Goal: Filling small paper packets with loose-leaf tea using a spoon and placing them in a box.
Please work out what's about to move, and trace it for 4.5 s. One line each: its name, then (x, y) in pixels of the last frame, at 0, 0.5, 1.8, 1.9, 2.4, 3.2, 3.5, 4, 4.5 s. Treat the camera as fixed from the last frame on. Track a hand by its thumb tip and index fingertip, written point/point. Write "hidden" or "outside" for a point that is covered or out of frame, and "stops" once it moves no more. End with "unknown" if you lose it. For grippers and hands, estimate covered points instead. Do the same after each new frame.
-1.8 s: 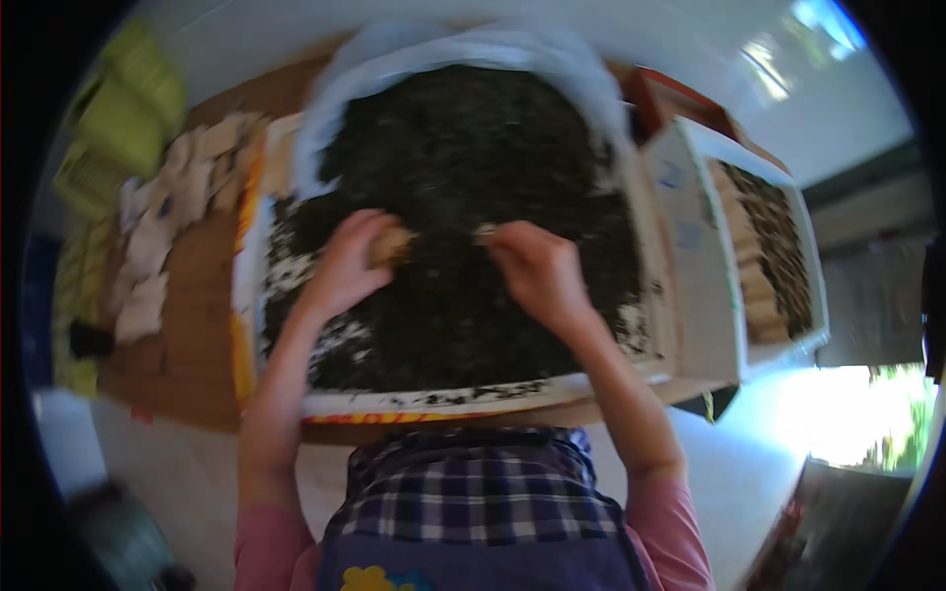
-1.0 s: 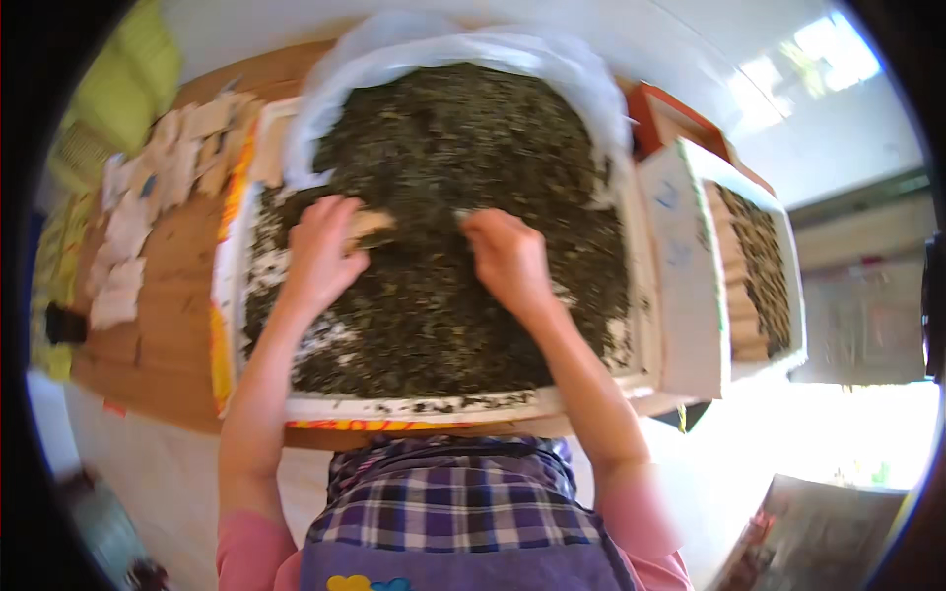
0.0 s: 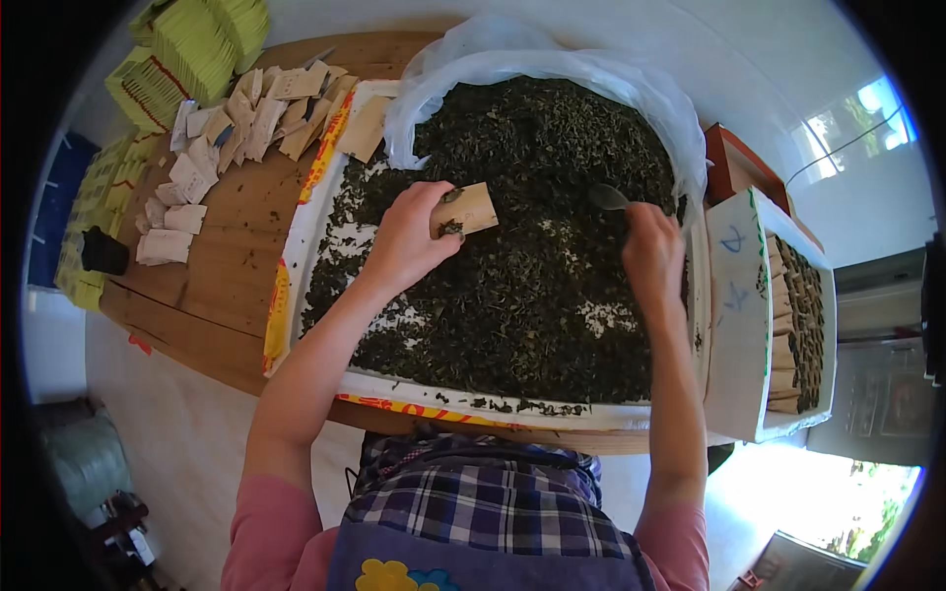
clear plastic spoon: (612, 199) (577, 204) (571, 200) (591, 228) (551, 215) (527, 201) (560, 212) (600, 236) (633, 258)
small brown paper packet: (464, 211) (457, 206) (468, 209) (460, 212) (475, 219) (462, 217) (448, 219) (465, 228) (574, 278)
left hand: (453, 238)/(447, 188) (446, 234)/(436, 187) (462, 239)/(463, 189) (450, 240)/(454, 193) (466, 249)/(473, 200) (462, 250)/(465, 193) (449, 248)/(453, 189) (476, 254)/(478, 184) (554, 298)/(569, 229)
right hand: (639, 225)/(631, 214) (585, 206)/(582, 198) (607, 228)/(601, 220) (612, 239)/(606, 229) (578, 236)/(572, 227) (563, 274)/(557, 253) (594, 264)/(594, 257) (621, 272)/(631, 250) (620, 293)/(627, 283)

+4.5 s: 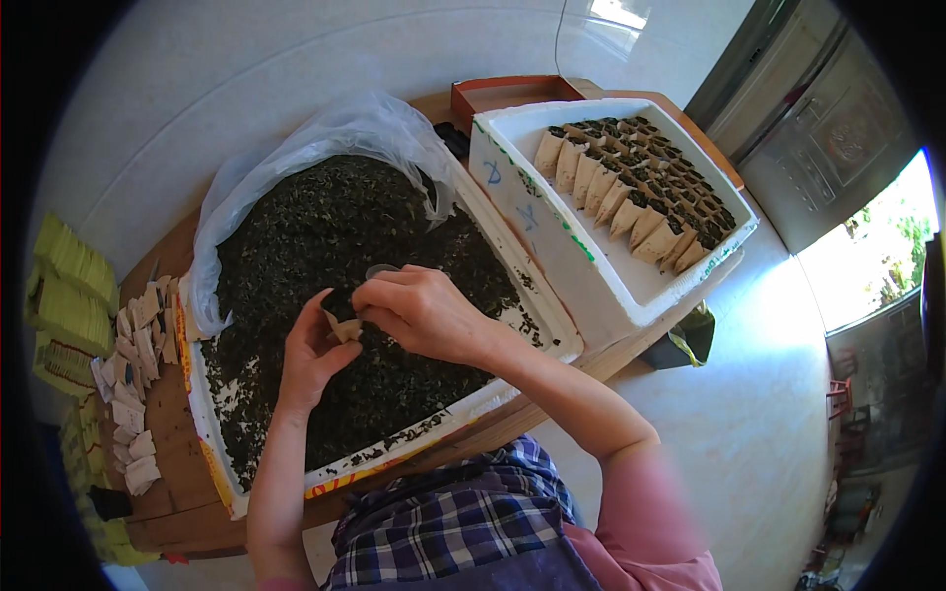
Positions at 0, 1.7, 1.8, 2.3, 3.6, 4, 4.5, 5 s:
clear plastic spoon: (383, 272) (383, 272) (383, 272) (408, 270) (405, 273) (389, 305) (337, 329) (291, 343)
small brown paper packet: (343, 329) (554, 152) hidden hidden hidden hidden hidden hidden
small brown paper packet: hidden hidden hidden hidden (177, 394) (263, 386) (304, 353) (308, 348)
left hand: (355, 350)/(336, 291) (338, 354)/(338, 327) (329, 343)/(328, 319) (234, 348)/(223, 322) (185, 418)/(158, 390) (259, 403)/(253, 363) (306, 376)/(298, 332) (316, 373)/(302, 330)
right hand: (370, 316)/(364, 307) (555, 135)/(551, 128) (525, 144)/(521, 138) (458, 276)/(450, 270) (460, 273)/(458, 270) (455, 282)/(439, 282) (375, 310)/(370, 310) (362, 314)/(342, 316)

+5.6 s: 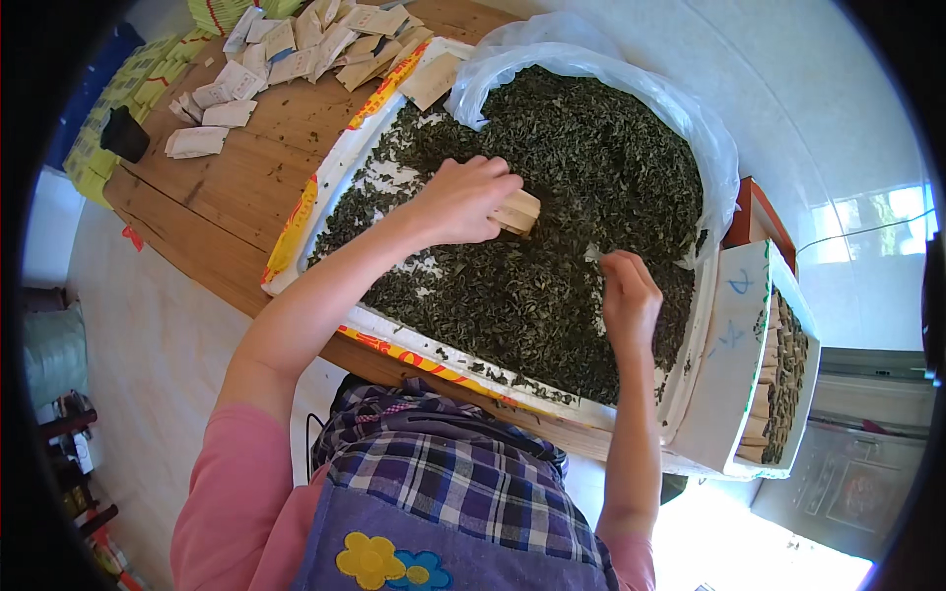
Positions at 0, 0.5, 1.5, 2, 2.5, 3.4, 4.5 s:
clear plastic spoon: (596, 256) (612, 238) (601, 220) (599, 214) (627, 220) (610, 241) (595, 266)
small brown paper packet: (511, 210) (540, 222) (523, 195) (538, 211) (534, 215) (533, 236) (534, 230)
left hand: (480, 218)/(506, 189) (526, 244)/(548, 202) (500, 214)/(517, 172) (524, 233)/(544, 188) (519, 240)/(545, 195) (518, 262)/(547, 219) (520, 253)/(565, 215)
right hand: (617, 269)/(612, 262) (638, 258)/(635, 250) (619, 236)/(615, 230) (640, 247)/(631, 235) (661, 261)/(654, 250) (648, 279)/(641, 270) (621, 266)/(623, 249)

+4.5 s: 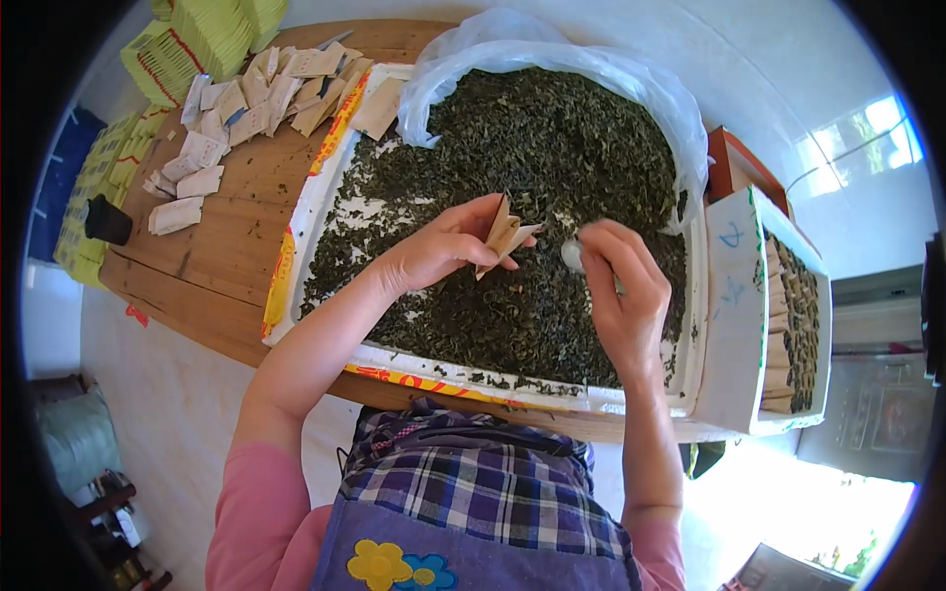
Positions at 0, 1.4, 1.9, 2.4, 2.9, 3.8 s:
clear plastic spoon: (575, 256) (582, 266) (582, 266) (582, 266) (582, 266) (591, 267)
small brown paper packet: (503, 236) (773, 234) (749, 236) (739, 230) (753, 247) hidden
left hand: (492, 262)/(531, 213) (446, 226)/(464, 194) (442, 226)/(458, 194) (447, 233)/(462, 202) (454, 243)/(468, 212) (270, 168)/(254, 152)
right hand: (595, 253)/(591, 235) (787, 249)/(789, 246) (758, 235)/(755, 231) (739, 234)/(738, 230) (763, 254)/(763, 247) (626, 286)/(626, 281)

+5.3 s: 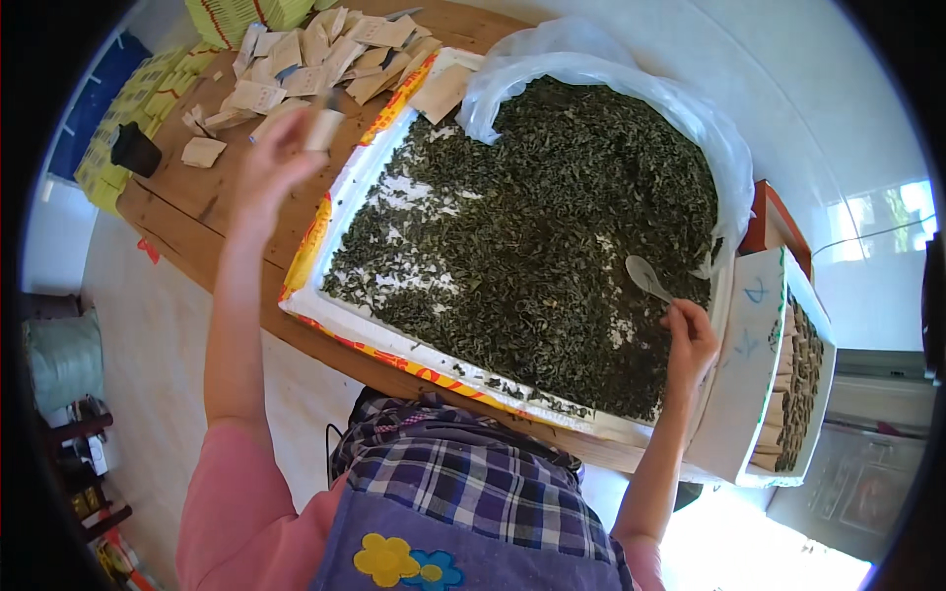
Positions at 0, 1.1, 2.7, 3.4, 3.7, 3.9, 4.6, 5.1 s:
clear plastic spoon: (649, 279) (558, 229) (617, 268) (591, 209) (577, 194) (551, 214) (597, 225) (561, 206)
small brown paper packet: (321, 126) (516, 217) (481, 202) (508, 213) (513, 215) (510, 216) (499, 208) (514, 211)
left hand: (319, 157)/(312, 119) (495, 245)/(517, 183) (458, 220)/(476, 187) (494, 243)/(510, 191) (504, 247)/(520, 190) (503, 244)/(520, 191) (476, 225)/(491, 191) (504, 242)/(517, 189)
right hand: (675, 310)/(675, 302) (579, 250)/(568, 239) (652, 289)/(646, 282) (628, 246)/(622, 235) (625, 256)/(609, 241) (599, 258)/(585, 250) (614, 244)/(608, 238) (613, 254)/(600, 242)

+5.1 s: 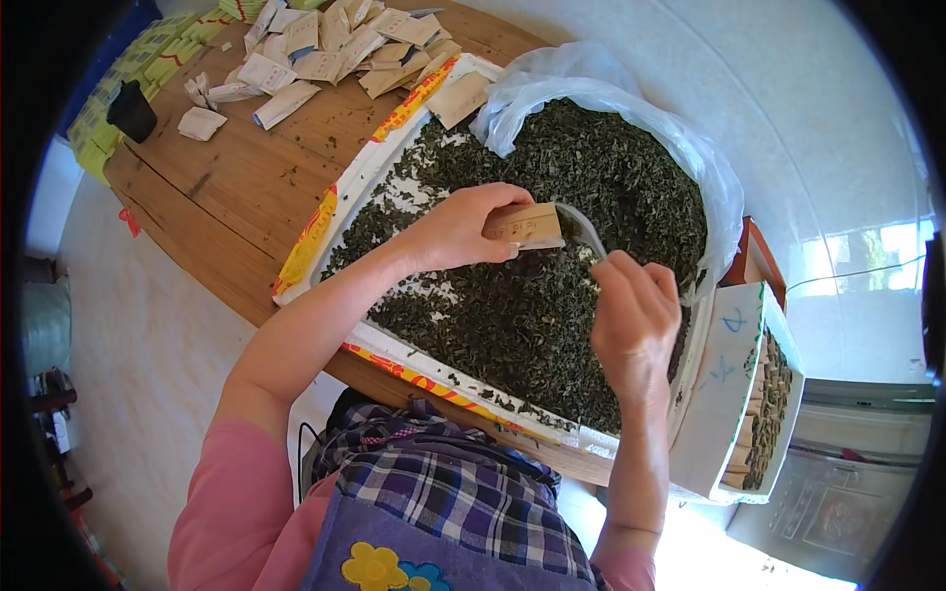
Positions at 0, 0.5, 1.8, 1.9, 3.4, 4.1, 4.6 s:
clear plastic spoon: (584, 228) (619, 227) (589, 246) (599, 245) hidden (609, 307) (609, 307)
small brown paper packet: (528, 226) (531, 231) (526, 242) (528, 242) (526, 256) (715, 305) (772, 363)
left hand: (510, 254)/(528, 204) (521, 266)/(541, 206) (516, 275)/(542, 217) (517, 276)/(543, 217) (510, 291)/(545, 226) (489, 249)/(513, 201) (460, 220)/(474, 185)
right hand: (620, 277)/(611, 265) (646, 285)/(645, 276) (619, 306)/(617, 299) (624, 305)/(624, 299) (554, 285)/(566, 271) (733, 336)/(742, 329) (784, 377)/(785, 372)

